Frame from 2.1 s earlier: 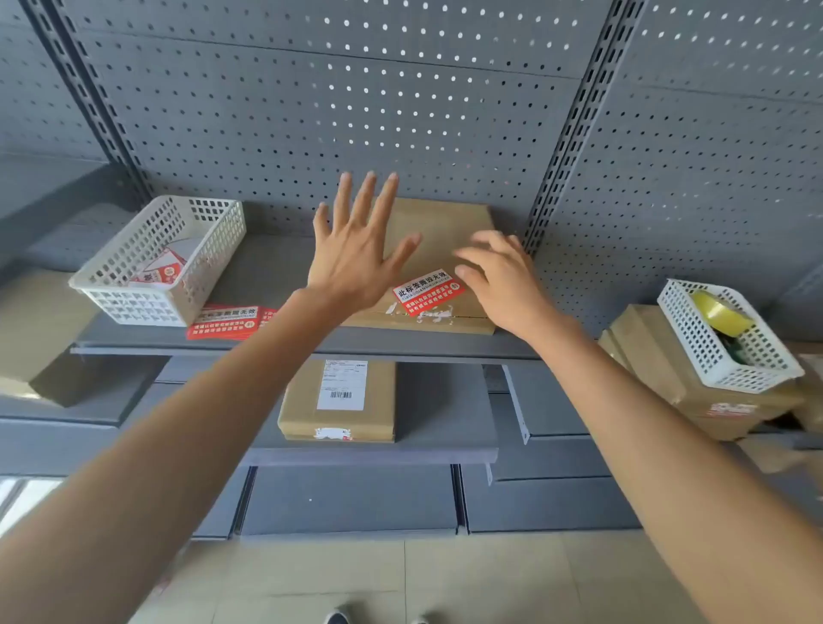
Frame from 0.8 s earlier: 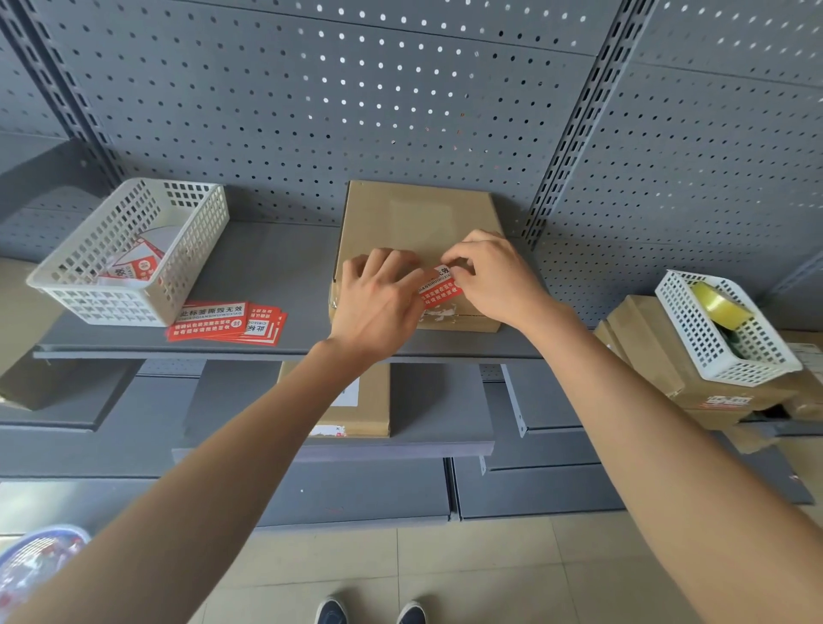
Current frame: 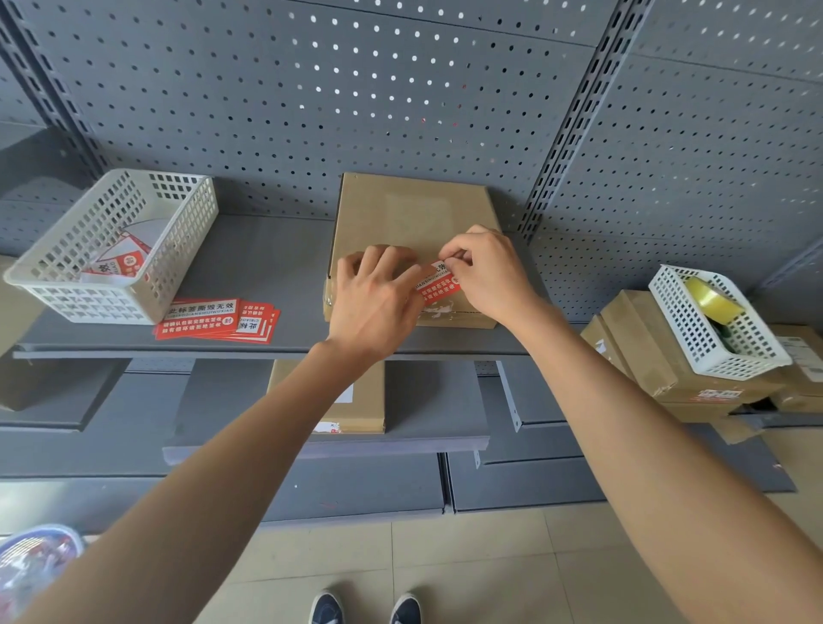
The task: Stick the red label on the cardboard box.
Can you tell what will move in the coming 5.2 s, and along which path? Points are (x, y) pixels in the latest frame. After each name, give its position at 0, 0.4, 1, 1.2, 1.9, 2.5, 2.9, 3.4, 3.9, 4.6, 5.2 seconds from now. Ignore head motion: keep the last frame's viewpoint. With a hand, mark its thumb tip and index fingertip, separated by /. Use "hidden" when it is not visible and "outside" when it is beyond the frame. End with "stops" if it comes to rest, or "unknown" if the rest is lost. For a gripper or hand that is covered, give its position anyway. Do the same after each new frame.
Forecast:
left hand: (412, 287)/(421, 272) (412, 286)/(420, 274) (414, 286)/(419, 276) (414, 287)/(419, 275) (415, 289)/(419, 275) (417, 287)/(420, 275) (418, 287)/(420, 276) (427, 258)/(424, 260) (431, 250)/(434, 258) stops
right hand: (451, 257)/(440, 261) (450, 258)/(440, 262) (446, 250)/(446, 259) (451, 253)/(447, 256) (448, 252)/(448, 251) (446, 255)/(452, 258) (442, 258)/(443, 263) (446, 248)/(447, 259) (454, 262)/(450, 252) (455, 263)/(455, 264) (459, 266)/(459, 276)

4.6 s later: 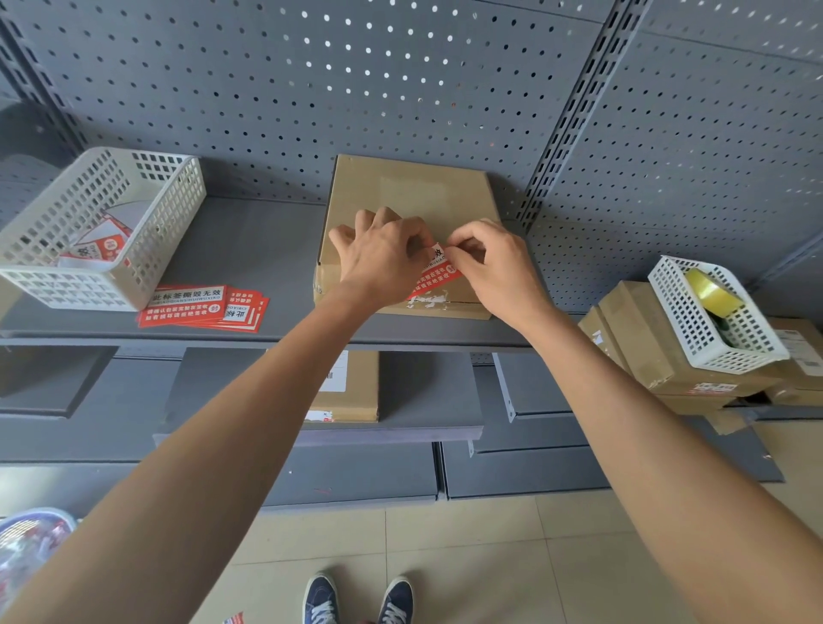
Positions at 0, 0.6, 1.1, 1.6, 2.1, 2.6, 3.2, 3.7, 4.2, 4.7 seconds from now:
left hand: (428, 238)/(428, 247) (427, 236)/(426, 243) (427, 238)/(425, 243) (427, 236)/(424, 244) (419, 240)/(419, 248) (419, 242)/(419, 238) (403, 248)/(406, 254) (409, 250)/(407, 249) (426, 262)/(419, 250) (403, 269)/(394, 263)
right hand: (450, 252)/(450, 253) (454, 255)/(454, 265) (447, 260)/(451, 269) (444, 255)/(448, 243) (443, 250)/(442, 248) (436, 248)/(435, 248) (441, 248)/(441, 247) (437, 252)/(433, 255) (436, 258)/(436, 252) (441, 261)/(442, 259)

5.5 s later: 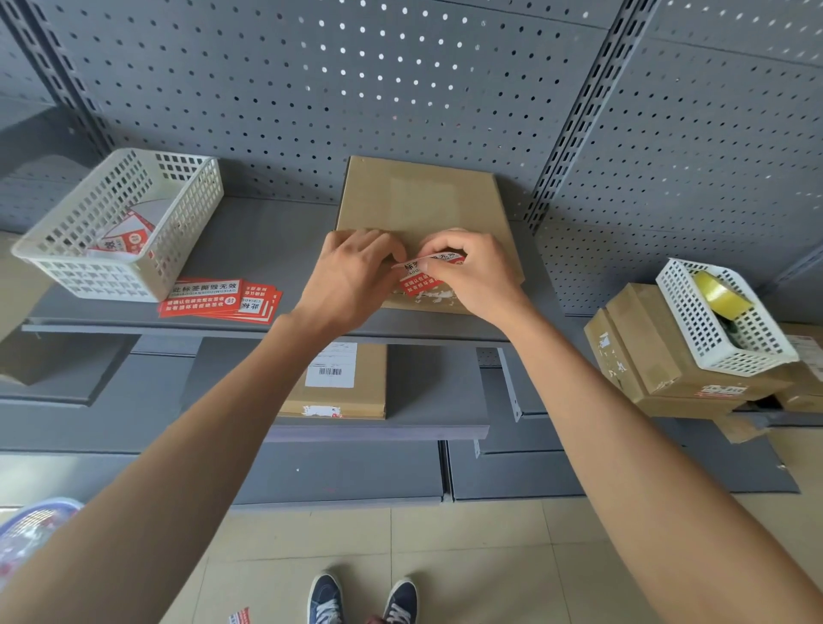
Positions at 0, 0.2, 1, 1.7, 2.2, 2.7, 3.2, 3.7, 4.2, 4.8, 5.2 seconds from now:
left hand: (403, 270)/(393, 262) (400, 272)/(391, 265) (397, 275)/(395, 270) (401, 280)/(395, 275) (404, 282)/(395, 266) (411, 280)/(404, 275) (435, 265)/(426, 249) (438, 264)/(427, 253) (430, 265)/(423, 255) stops
right hand: (424, 264)/(421, 261) (426, 267)/(422, 264) (413, 270)/(413, 263) (415, 273)/(414, 269) (414, 272)/(416, 268) (446, 265)/(441, 249) (443, 266)/(438, 261) (442, 271)/(439, 267) (459, 274)/(464, 275) (435, 282)/(440, 257) (434, 277)/(436, 270)

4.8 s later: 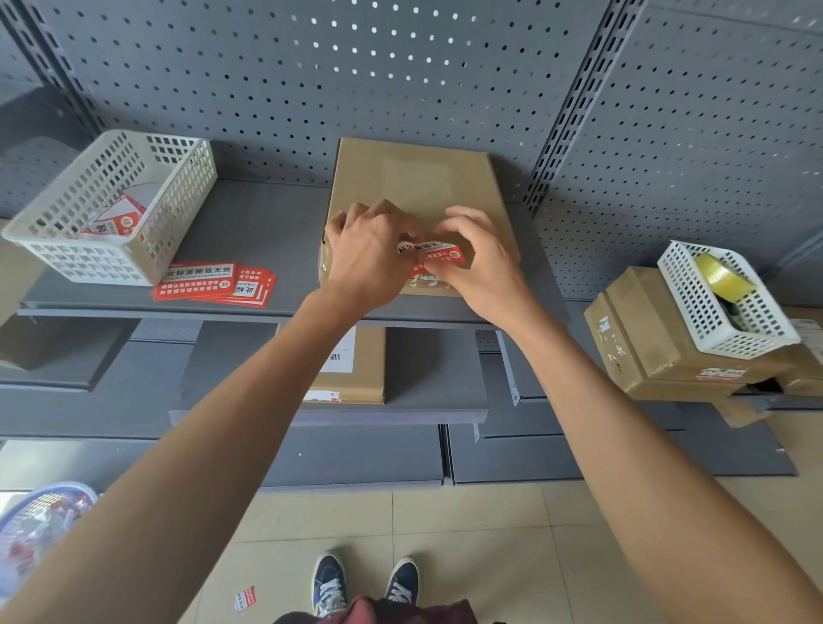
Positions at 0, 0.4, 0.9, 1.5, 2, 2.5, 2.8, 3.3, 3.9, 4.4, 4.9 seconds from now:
red and white label: (431, 257) (428, 257) (427, 261) (427, 261) (424, 262) (423, 262) (428, 264) (428, 265) (425, 245) (419, 230) (423, 251)
left hand: (422, 245)/(418, 237) (423, 244)/(415, 236) (410, 256)/(405, 254) (402, 265)/(398, 261) (406, 263)/(399, 256) (400, 271)/(393, 263) (403, 275)/(396, 270) (404, 276)/(398, 274) (404, 250)/(393, 245) (394, 229)/(384, 227) (393, 234)/(387, 241)
right hand: (429, 264)/(435, 238) (428, 258)/(431, 252) (422, 263)/(426, 246) (419, 258)/(415, 251) (417, 260)/(418, 257) (421, 264)/(419, 257) (422, 268)/(421, 260) (424, 271)/(420, 269) (433, 245)/(428, 237) (459, 235)/(457, 230) (459, 264)/(457, 267)

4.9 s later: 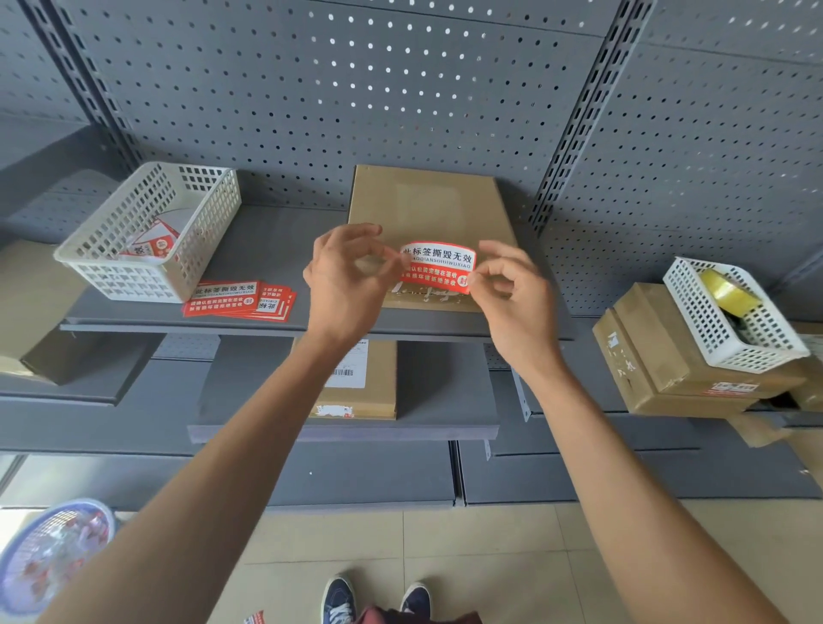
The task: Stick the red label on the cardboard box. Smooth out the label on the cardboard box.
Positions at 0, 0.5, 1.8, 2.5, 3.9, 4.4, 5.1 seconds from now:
red and white label: (436, 268) (444, 290) (451, 174) (445, 170) (443, 178) stops
flat brown cardboard box: (428, 235) (430, 238) (445, 173) (441, 173) stops
left hand: (408, 253)/(402, 259) (416, 284)/(413, 290) (418, 149)/(418, 175) (414, 146)/(415, 170) (408, 158)/(402, 160) (437, 141)/(402, 160) (418, 143)/(398, 160)
right hand: (470, 280)/(467, 283) (474, 299)/(471, 305) (480, 171)/(487, 186) (473, 166)/(479, 185) (479, 174)/(493, 160) (451, 144)/(492, 138) (463, 145)/(491, 142)

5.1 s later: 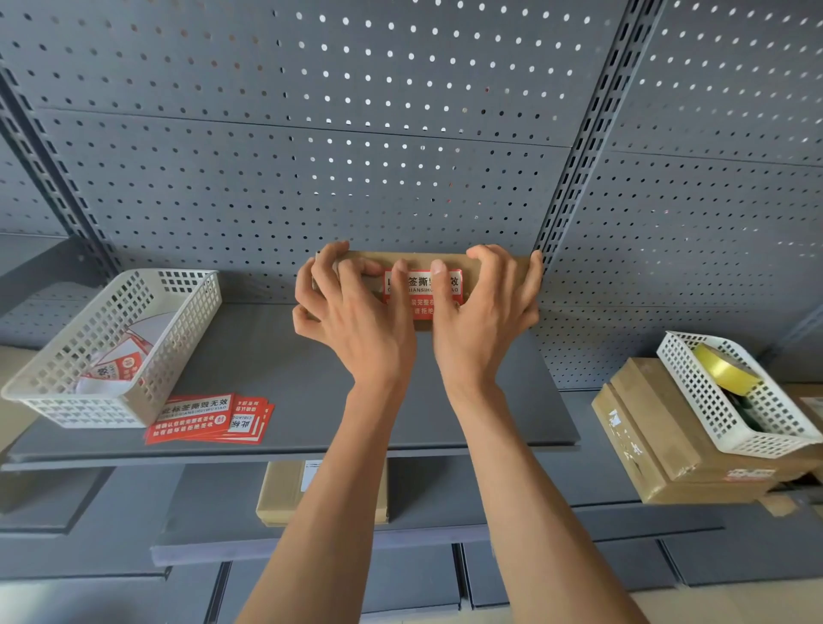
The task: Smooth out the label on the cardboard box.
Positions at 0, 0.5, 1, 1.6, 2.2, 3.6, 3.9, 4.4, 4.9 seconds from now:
left hand: (396, 262)/(377, 277) (380, 264)/(373, 267) (417, 260)/(375, 267) (370, 274)/(370, 268) (419, 282)/(373, 267) (413, 287)/(375, 266) (418, 294)/(375, 266) (393, 299)/(378, 261) (394, 294)/(382, 259)
right hand: (442, 261)/(471, 255) (468, 258)/(468, 259) (445, 255)/(470, 255) (474, 271)/(471, 259) (440, 277)/(472, 261) (455, 279)/(466, 264) (435, 287)/(468, 264) (457, 286)/(468, 259) (467, 283)/(471, 256)

